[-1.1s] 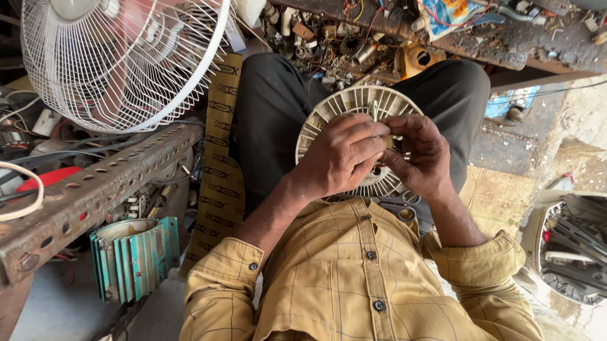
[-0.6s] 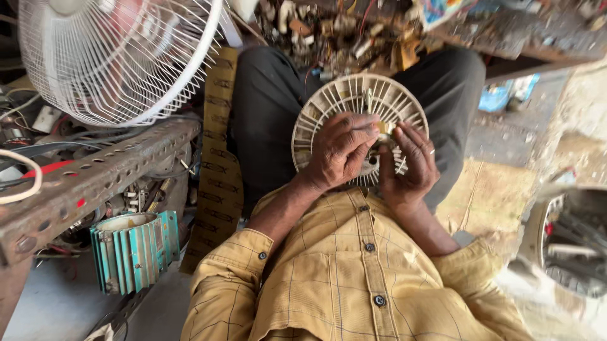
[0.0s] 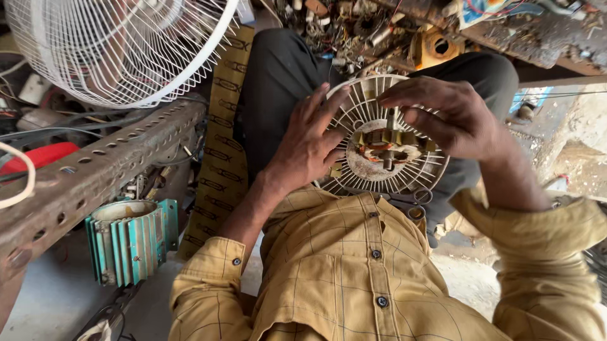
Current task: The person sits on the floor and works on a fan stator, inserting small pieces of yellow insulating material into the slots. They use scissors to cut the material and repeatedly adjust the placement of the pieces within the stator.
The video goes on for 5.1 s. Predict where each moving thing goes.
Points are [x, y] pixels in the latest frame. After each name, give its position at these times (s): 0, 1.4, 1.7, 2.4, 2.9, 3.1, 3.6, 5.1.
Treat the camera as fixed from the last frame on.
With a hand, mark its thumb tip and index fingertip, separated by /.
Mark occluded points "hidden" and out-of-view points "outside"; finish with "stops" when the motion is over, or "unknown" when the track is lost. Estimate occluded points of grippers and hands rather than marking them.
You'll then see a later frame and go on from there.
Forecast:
left hand: [340, 150]/[342, 131] [395, 162]/[415, 141] [394, 168]/[392, 161] [420, 122]/[408, 112] [446, 90]/[445, 84] [460, 93]/[456, 88] [428, 43]/[430, 11] [383, 152]/[381, 104]
right hand: [410, 116]/[393, 101] [440, 198]/[440, 189] [441, 139]/[440, 137] [450, 102]/[458, 104] [549, 102]/[559, 90] [555, 81]/[572, 66] [425, 135]/[408, 129] [414, 100]/[419, 94]

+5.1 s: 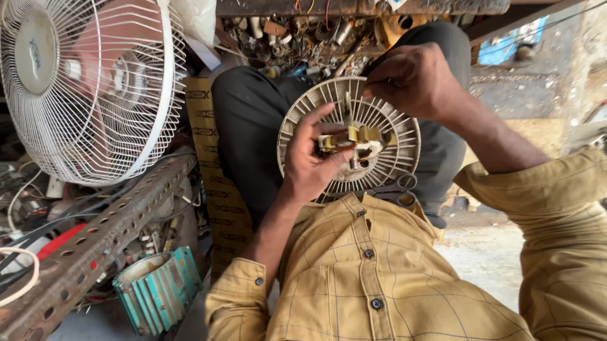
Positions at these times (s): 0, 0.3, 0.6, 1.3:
left hand: [352, 150]/[331, 107] [344, 155]/[322, 113] [374, 112]/[358, 104] [367, 176]/[364, 169]
right hand: [367, 91]/[370, 85] [360, 90]/[363, 83] [395, 77]/[396, 72] [373, 127]/[381, 118]

